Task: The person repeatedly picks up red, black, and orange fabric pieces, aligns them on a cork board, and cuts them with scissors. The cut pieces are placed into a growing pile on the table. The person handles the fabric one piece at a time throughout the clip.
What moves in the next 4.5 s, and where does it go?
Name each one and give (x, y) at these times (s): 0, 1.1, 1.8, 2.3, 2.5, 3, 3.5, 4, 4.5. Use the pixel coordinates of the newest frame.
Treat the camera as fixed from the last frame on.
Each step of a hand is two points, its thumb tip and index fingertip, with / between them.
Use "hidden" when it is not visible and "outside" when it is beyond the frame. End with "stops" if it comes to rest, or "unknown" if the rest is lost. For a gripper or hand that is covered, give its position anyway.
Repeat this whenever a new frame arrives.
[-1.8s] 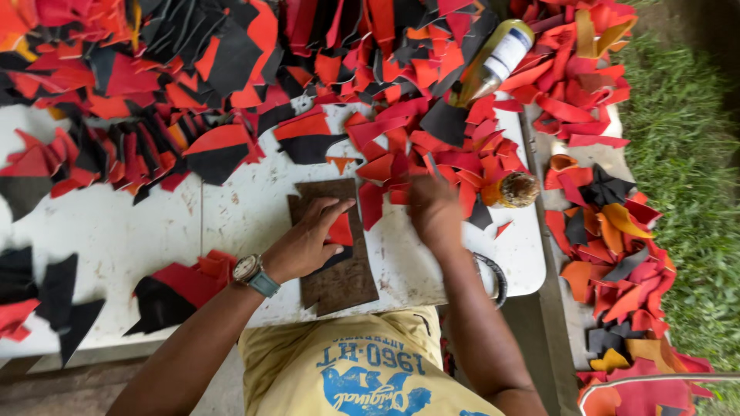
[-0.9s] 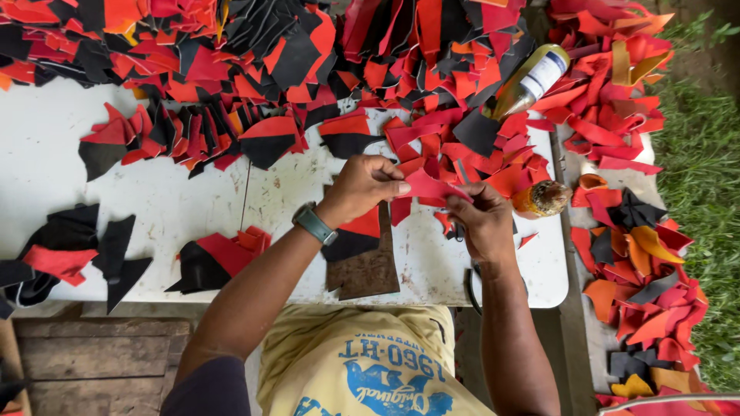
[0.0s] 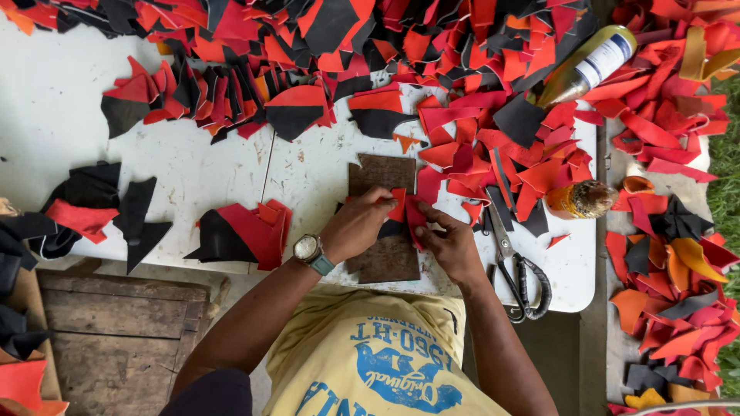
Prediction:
red and black fabric piece with pointed black end: (391, 216) (372, 192) (362, 196) (357, 193) (356, 194) (370, 227) (388, 250) (339, 256) (329, 240)
crimson fabric scrap: (415, 220) (384, 193) (408, 195) (397, 188) (396, 192) (399, 212) (396, 239) (340, 254) (308, 234)
left hand: (383, 217)/(395, 203) (359, 200)/(372, 193) (399, 216)/(395, 197) (388, 212)/(386, 189) (385, 218)/(383, 193) (373, 212)/(375, 201) (376, 250)/(374, 230) (319, 261)/(312, 255) (297, 244)/(293, 244)
right hand: (420, 232)/(421, 206) (387, 212)/(386, 182) (414, 178)/(414, 173) (399, 166)/(397, 158) (399, 167)/(394, 160) (395, 236)/(402, 204) (404, 256)/(389, 235) (341, 266)/(339, 252) (336, 257)/(320, 243)

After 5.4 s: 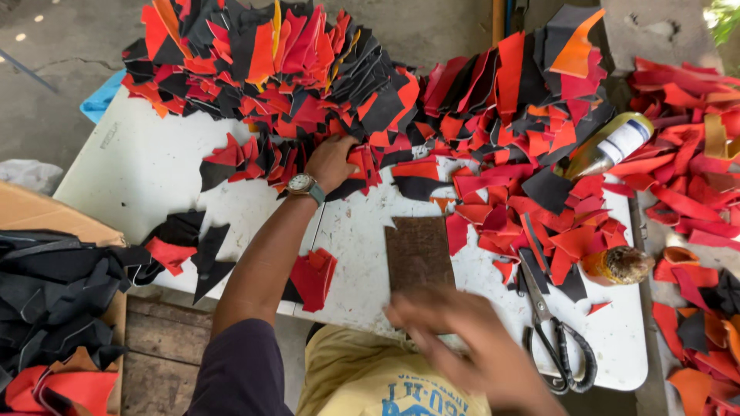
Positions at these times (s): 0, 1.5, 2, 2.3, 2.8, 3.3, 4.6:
red and black fabric piece with pointed black end: (353, 173) (328, 186) stops
squarish red and black fabric piece: hidden (314, 68) (425, 305) (415, 317) (398, 329) (396, 368) (504, 388)
black-handled scissors: (546, 320) (546, 320) (546, 320) (546, 320) (546, 320) (535, 360) (539, 394)
left hand: (361, 166)/(359, 138) (297, 73)/(285, 56) (422, 292)/(423, 281) (409, 303)/(413, 293) (389, 316)/(393, 304) (390, 374)/(372, 330) outside/(504, 384)
right hand: (423, 322)/(409, 306) (466, 355)/(458, 331) (440, 401)/(436, 365) (433, 410)/(428, 375) outside/(412, 389) outside outside

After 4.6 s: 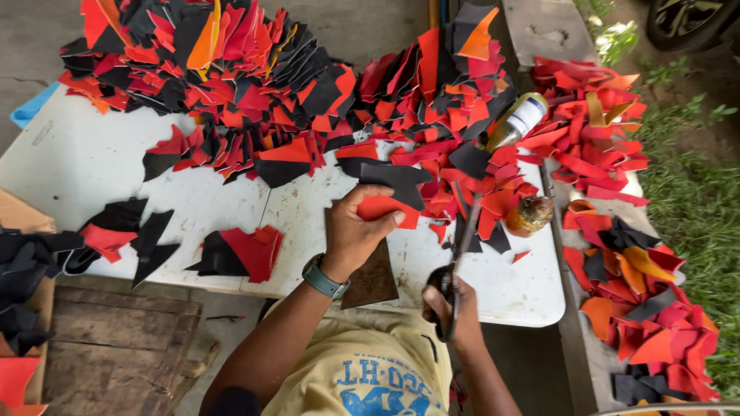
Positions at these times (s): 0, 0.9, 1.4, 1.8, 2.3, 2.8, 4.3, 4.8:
squarish red and black fabric piece: (391, 194) (422, 193) (425, 207) (422, 221) (352, 233) (335, 226) stops
black-handled scissors: (454, 268) (437, 268) (438, 265) (437, 263) (486, 282) (485, 255) stops
small red fabric scrap: hidden hidden hidden hidden (429, 226) (429, 226) (402, 276) (406, 234)
left hand: (400, 215)/(392, 193) (432, 210)/(427, 180) (434, 226)/(431, 195) (431, 239)/(429, 211) (350, 239)/(349, 222) (332, 232)/(324, 211) stops
right hand: (426, 291)/(429, 295) (422, 283)/(420, 292) (421, 278)/(420, 290) (423, 273)/(423, 286) (500, 295)/(513, 267) (425, 195)/(426, 189) (381, 241)/(388, 215) (408, 236)/(395, 212)

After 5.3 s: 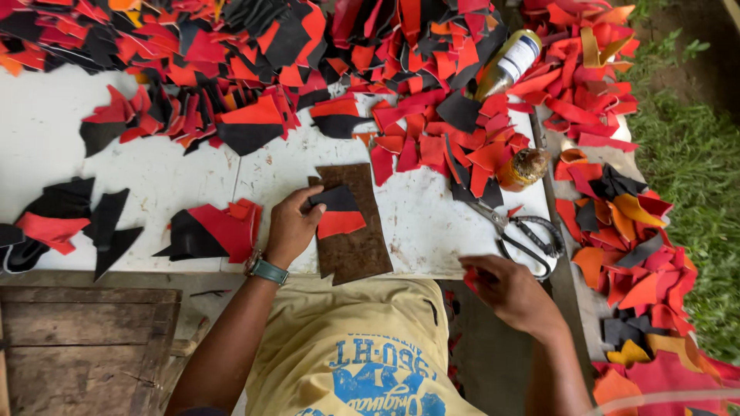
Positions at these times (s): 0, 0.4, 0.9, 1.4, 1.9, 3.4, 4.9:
squarish red and black fabric piece: (338, 211) (332, 198) (314, 206) (314, 206) (314, 206) (315, 207) (320, 211)
black fabric scrap: (459, 111) (459, 111) (459, 111) (459, 111) (459, 111) (366, 209) (362, 201)
left hand: (324, 207)/(320, 186) (316, 183)/(316, 174) (294, 187)/(290, 161) (294, 226)/(274, 161) (340, 260)/(337, 242) (314, 225)/(320, 217) (249, 217)/(256, 208)
right hand: (471, 282)/(463, 264) (363, 255)/(357, 227) (341, 253)/(335, 229) (338, 259)/(336, 223) (405, 199)/(406, 186) (359, 202)/(363, 184) (386, 249)/(379, 232)

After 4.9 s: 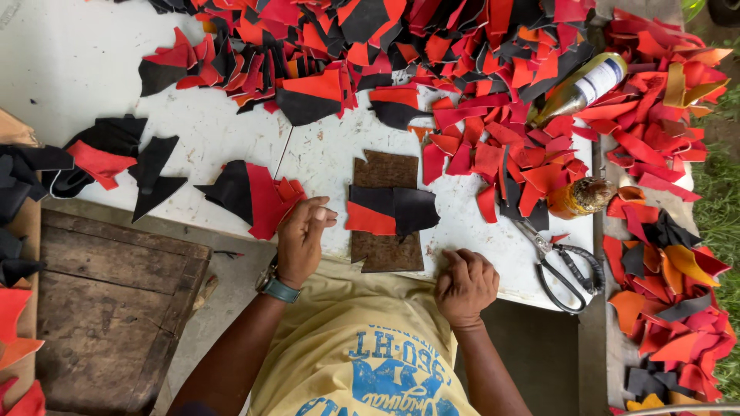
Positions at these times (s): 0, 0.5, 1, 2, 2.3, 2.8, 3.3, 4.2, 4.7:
squarish red and black fabric piece: (371, 210) (371, 210) (371, 210) (371, 210) (371, 210) (371, 210) (371, 210) (380, 202) (396, 186)
black fabric scrap: (415, 210) (415, 210) (415, 210) (415, 210) (415, 210) (415, 210) (415, 210) (408, 198) (417, 169)
left hand: (322, 209)/(327, 200) (338, 215)/(343, 210) (352, 220)/(355, 218) (349, 209)/(348, 204) (362, 235)/(345, 205) (355, 220)/(331, 178) (351, 211)/(336, 181) (383, 188)/(386, 160) (390, 163)/(384, 155)
right hand: (450, 267)/(447, 249) (468, 274)/(467, 255) (477, 278)/(479, 259) (492, 178)/(504, 151) (437, 230)/(458, 197) (426, 234)/(444, 196) (453, 246)/(471, 214) (424, 225)/(427, 185) (427, 184)/(425, 161)

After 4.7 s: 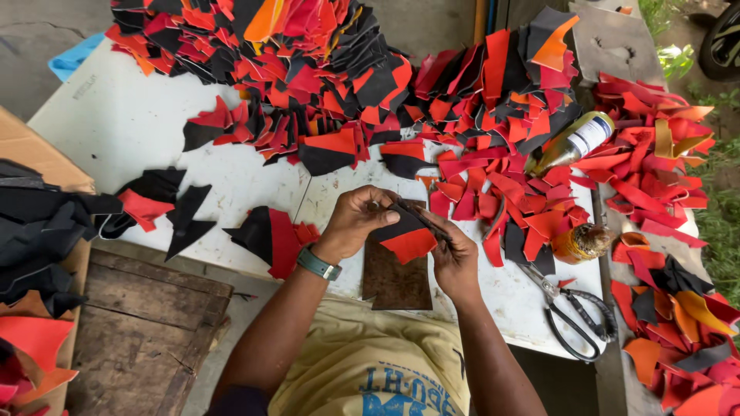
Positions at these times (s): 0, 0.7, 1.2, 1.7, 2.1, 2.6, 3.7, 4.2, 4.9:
squarish red and black fabric piece: (404, 235) (390, 229) (335, 142) stops
black fabric scrap: (423, 220) (387, 207) hidden hidden hidden hidden hidden hidden hidden
orange and black fabric piece: hidden hidden hidden hidden hidden outside (383, 237) (388, 238) (398, 245)
black-handled scissors: (556, 297) (556, 297) (556, 297) (556, 297) (556, 297) (556, 297) (565, 296) (578, 321) (532, 335)
left hand: (395, 218)/(390, 210) (378, 226)/(365, 201) (347, 115)/(354, 98) (352, 111)/(353, 84) (319, 52)/(306, 43) outside (374, 254)/(356, 216) (378, 247)/(357, 202) (383, 255)/(375, 226)
right hand: (429, 235)/(426, 216) (398, 226)/(398, 207) (400, 221)/(405, 198) (402, 228)/(400, 209) (412, 236)/(411, 220) (418, 232)/(418, 217) (570, 323)/(584, 294) (576, 351)/(589, 337) (498, 352)/(499, 339)

